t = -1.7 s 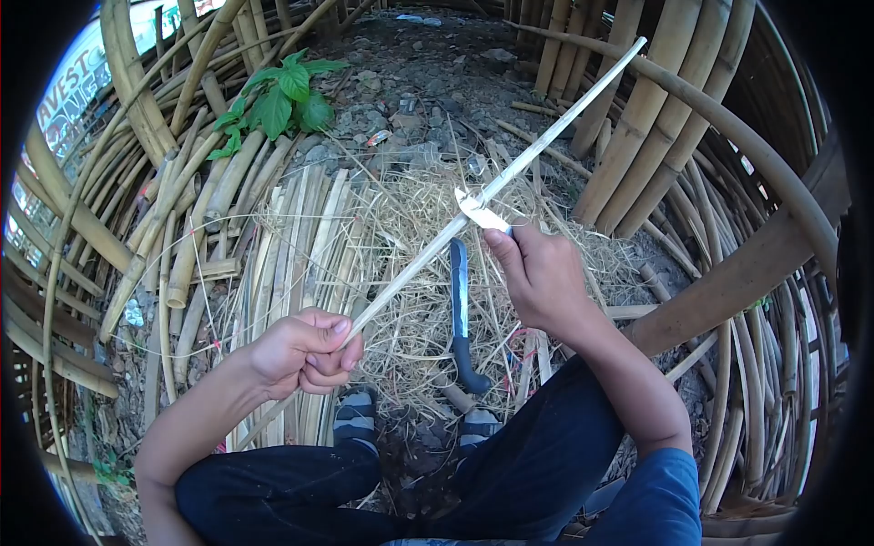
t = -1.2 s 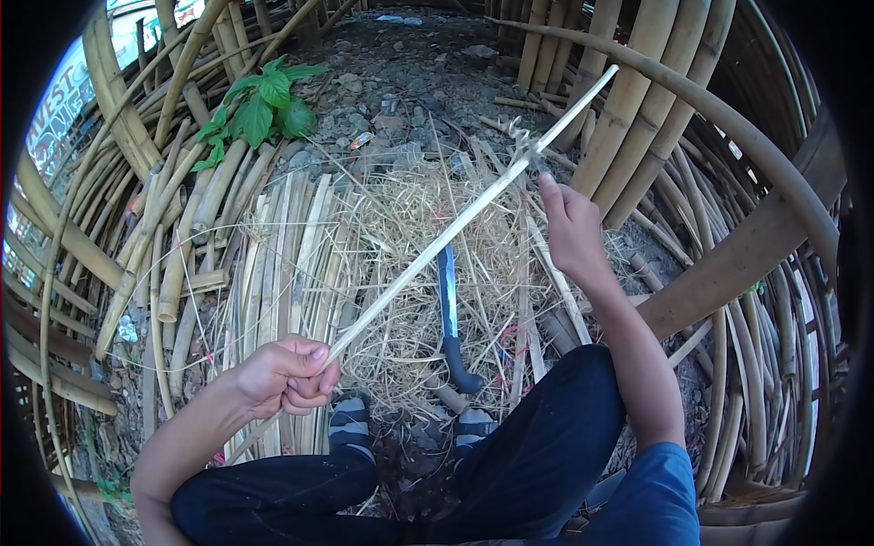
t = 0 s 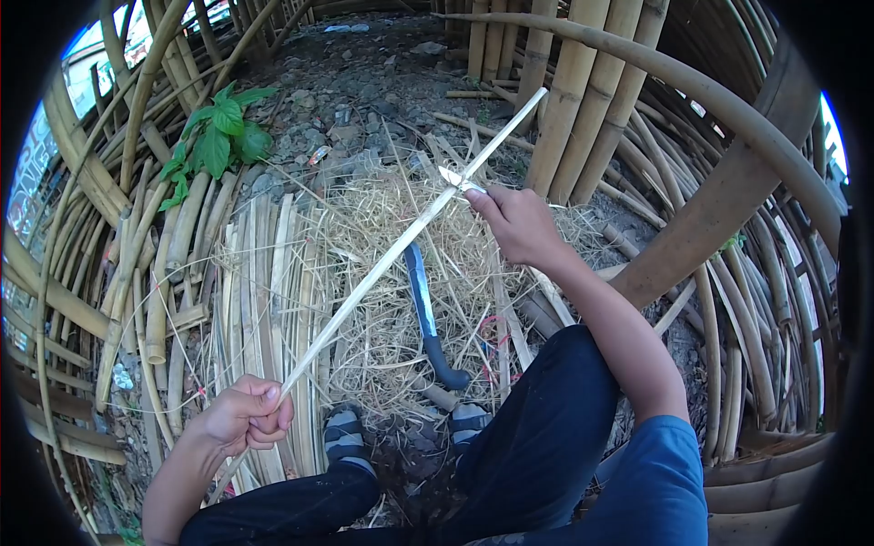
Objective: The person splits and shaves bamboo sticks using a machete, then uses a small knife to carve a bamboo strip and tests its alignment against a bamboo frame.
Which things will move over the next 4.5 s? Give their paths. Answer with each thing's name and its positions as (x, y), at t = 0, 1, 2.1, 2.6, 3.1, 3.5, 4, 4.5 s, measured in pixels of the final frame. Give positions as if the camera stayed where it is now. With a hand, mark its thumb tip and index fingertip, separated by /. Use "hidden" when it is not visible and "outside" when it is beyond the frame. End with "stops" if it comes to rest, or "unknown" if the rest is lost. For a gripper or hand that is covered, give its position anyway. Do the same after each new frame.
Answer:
long pale bamboo strip: (380, 269) (402, 260) (369, 272) (366, 271) (367, 270) (363, 280) (366, 288) (349, 282)
small blue-handled knife: (472, 188) (472, 183) (421, 218) (423, 213) (431, 211) (442, 209) (458, 204) (563, 211)
left hand: (277, 390)/(278, 425) (360, 353)/(348, 321) (328, 317)/(337, 351) (322, 321)/(333, 354) (315, 327)/(325, 361) (313, 338)/(321, 372) (306, 354)/(314, 386) (273, 367)/(280, 399)
right hand: (472, 193)/(493, 216) (447, 177)/(441, 203) (418, 234)/(454, 255) (418, 230)/(446, 230) (428, 219)/(460, 222) (440, 217)/(472, 221) (457, 212)/(486, 221) (554, 188)/(551, 214)

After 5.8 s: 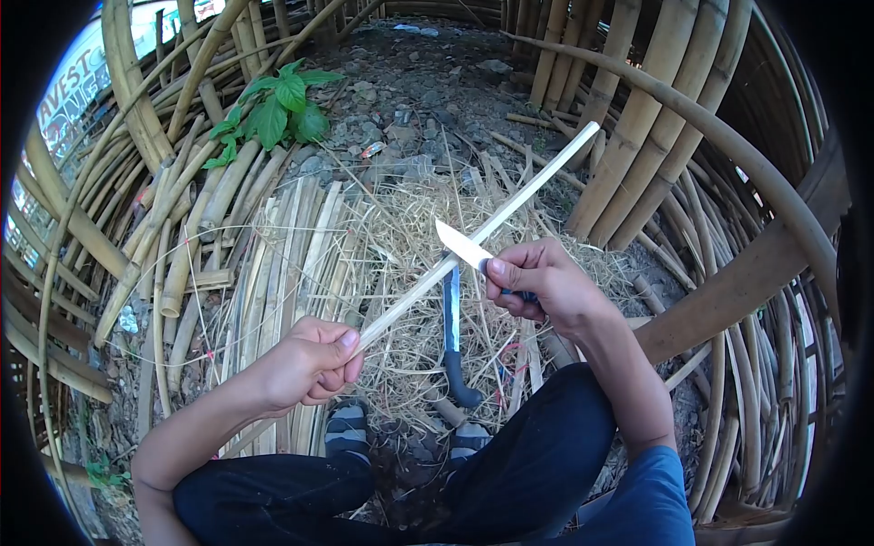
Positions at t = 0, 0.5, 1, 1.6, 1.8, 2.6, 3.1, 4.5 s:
long pale bamboo strip: (417, 292) (416, 293) (430, 315) (415, 310) (414, 311) (415, 307) (408, 295) (417, 320)
small blue-handled knife: (482, 262) (508, 250) (591, 243) (480, 281) (503, 256) (561, 216) (530, 254) (533, 245)
left hand: (360, 332)/(348, 378) (344, 343)/(333, 387) (316, 369)/(305, 406) (337, 362)/(325, 401) (333, 366)/(322, 405) (327, 373)/(315, 410) (329, 360)/(321, 394) (326, 375)/(314, 409)
right hand: (483, 266)/(488, 298) (514, 246)/(516, 277) (593, 222)/(584, 241) (474, 292)/(500, 292) (497, 265)/(520, 275) (563, 226)/(568, 245) (540, 242)/(536, 270) (534, 250)/(538, 282)

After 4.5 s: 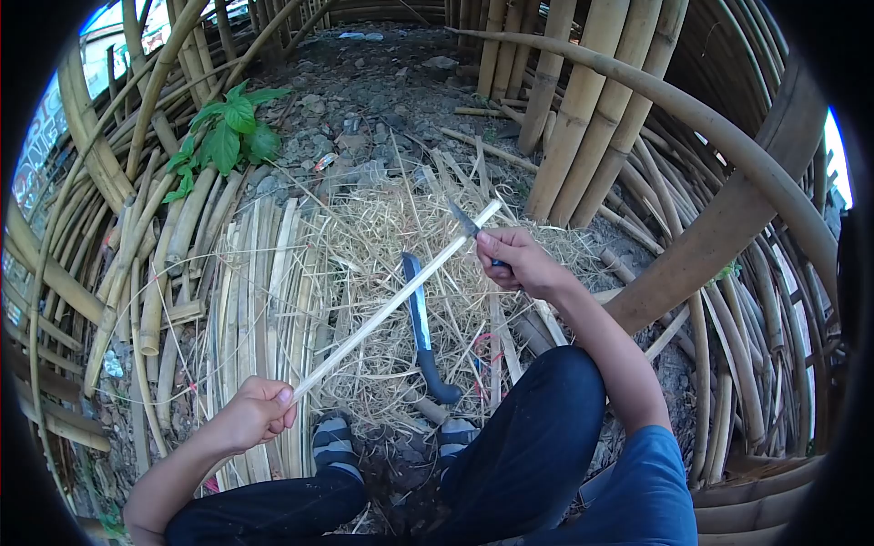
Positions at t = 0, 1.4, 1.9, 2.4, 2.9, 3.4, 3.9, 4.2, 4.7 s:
long pale bamboo strip: (371, 324) (383, 336) (291, 334) (291, 362) (273, 365) (252, 332) (259, 342) (291, 368) (272, 329)
small blue-handled knife: (477, 233) (528, 223) (534, 203) (510, 231) (570, 249) (576, 243) (582, 246) (576, 249) (587, 241)
left hand: (292, 389)/(286, 423) (285, 401)/(275, 435) (256, 356)/(257, 389) (270, 360)/(275, 379) (241, 388)/(241, 375) (173, 370)/(173, 353) (120, 383)/(121, 381) (128, 395)/(131, 394) (115, 381)/(115, 367)
right hand: (478, 238)/(488, 270) (513, 218)/(522, 239) (514, 199)/(511, 212) (484, 217)/(489, 227) (551, 211)/(554, 219) (575, 208)/(568, 215) (585, 206)/(580, 213) (570, 209)/(573, 212) (602, 210)/(592, 213)

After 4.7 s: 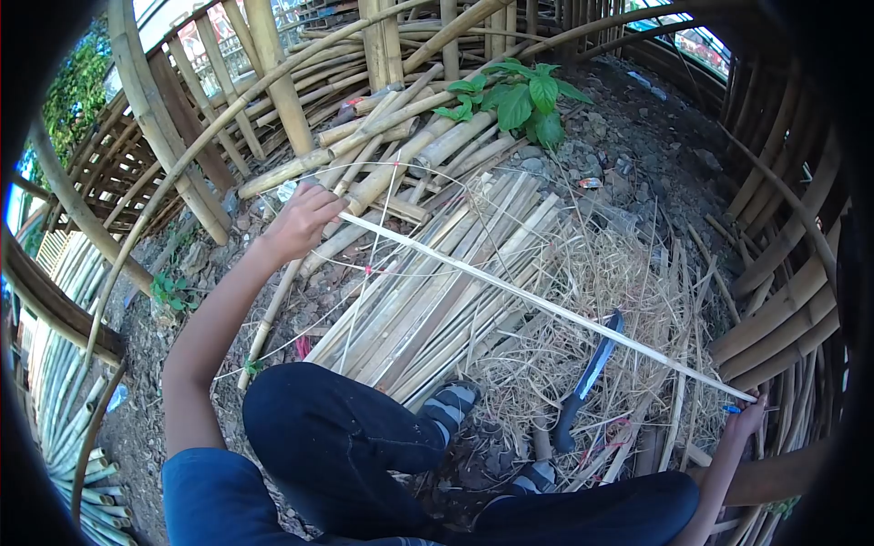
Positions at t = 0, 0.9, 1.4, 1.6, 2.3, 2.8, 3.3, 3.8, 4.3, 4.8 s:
long pale bamboo strip: (533, 298) (545, 269) (626, 167) (600, 144) (586, 112) (518, 190) outside (711, 269) (678, 281) (654, 274)
small blue-handled knife: (742, 408) (737, 415) (735, 409) (731, 412) (709, 423) (684, 417) (762, 330) (747, 301) (716, 297) (701, 287)
left hand: (332, 214)/(345, 204) (451, 277)/(462, 275) (507, 212)/(522, 170) (447, 51)/(403, 5) outside (463, 110)/(500, 98) outside/(611, 20) (675, 286)/(646, 320) (649, 308)/(623, 319) (625, 293)/(592, 312)
right hand: (766, 392)/(759, 389) (761, 409)/(756, 406) (749, 406)/(750, 399) (744, 404)/(746, 401) (725, 392)/(719, 401) (695, 386)/(687, 394) (763, 331)/(749, 337) (740, 310)/(744, 322) (707, 296)/(722, 320) (689, 283)/(709, 303)

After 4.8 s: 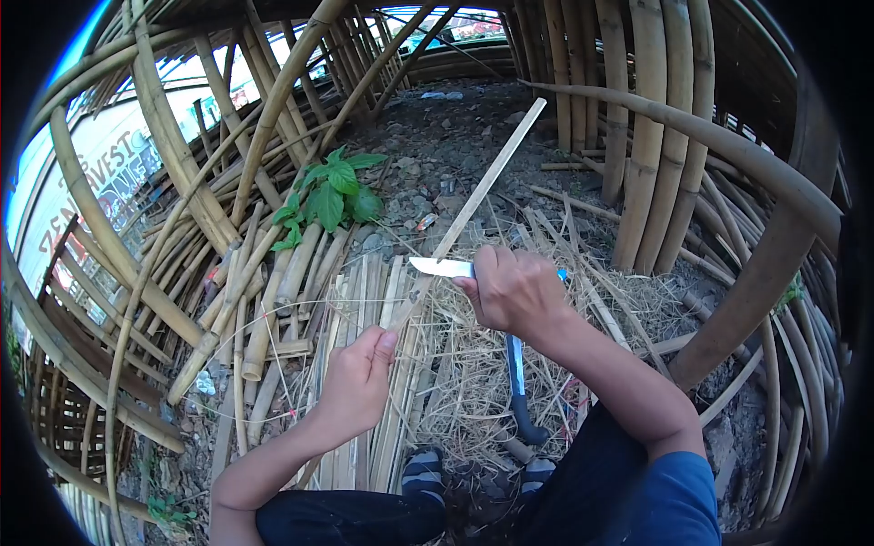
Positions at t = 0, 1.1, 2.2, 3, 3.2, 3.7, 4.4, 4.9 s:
long pale bamboo strip: (414, 300) (411, 310) (393, 294) (442, 322) (425, 320) (418, 313) (423, 328) (420, 328)
small blue-handled knife: (474, 270) (465, 281) (498, 266) (436, 336) (504, 259) (482, 278) (462, 305) (473, 294)
left hand: (392, 334)/(388, 359) (388, 340)/(386, 368) (389, 353)/(397, 363) (408, 367)/(410, 376) (390, 371)/(391, 382) (393, 363)/(396, 365) (400, 366)/(399, 364) (403, 367)/(406, 360)
right hand: (458, 278)/(495, 274) (448, 289)/(489, 287) (492, 261)/(494, 292) (440, 336)/(450, 363) (493, 263)/(499, 295) (483, 282)/(478, 299) (472, 308)/(474, 312) (468, 301)/(468, 314)

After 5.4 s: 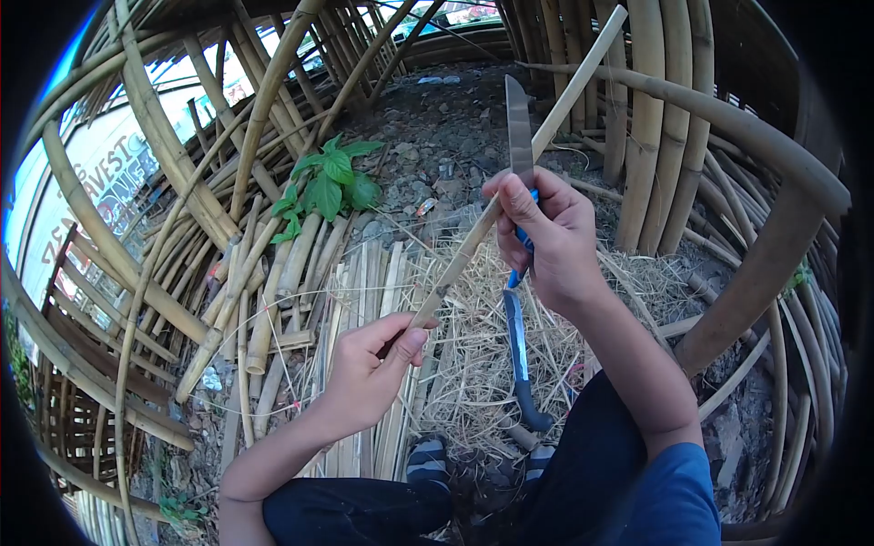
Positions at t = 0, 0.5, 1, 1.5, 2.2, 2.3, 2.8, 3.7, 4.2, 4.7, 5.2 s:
long pale bamboo strip: (451, 276) (275, 161) (181, 255) (354, 307) (378, 309) (384, 304) (394, 306) (411, 297) (452, 279) (503, 230) (499, 248)
small blue-handled knife: (523, 177) (437, 296) (303, 293) (468, 202) (505, 244) (473, 275) (422, 323) (445, 283) (497, 240) (557, 183) (579, 215)
left hand: (423, 332)/(429, 323) (252, 168)/(297, 153) unknown
right hand: (501, 182)/(490, 193) (405, 321)/(412, 302) (320, 297)/(332, 306) (466, 212)/(462, 206) (497, 231)/(506, 252) (473, 260)/(478, 287) (423, 328)/(426, 332) (441, 298)/(452, 310) (497, 237)/(501, 267) (563, 175)/(567, 212) (584, 196)/(583, 223)

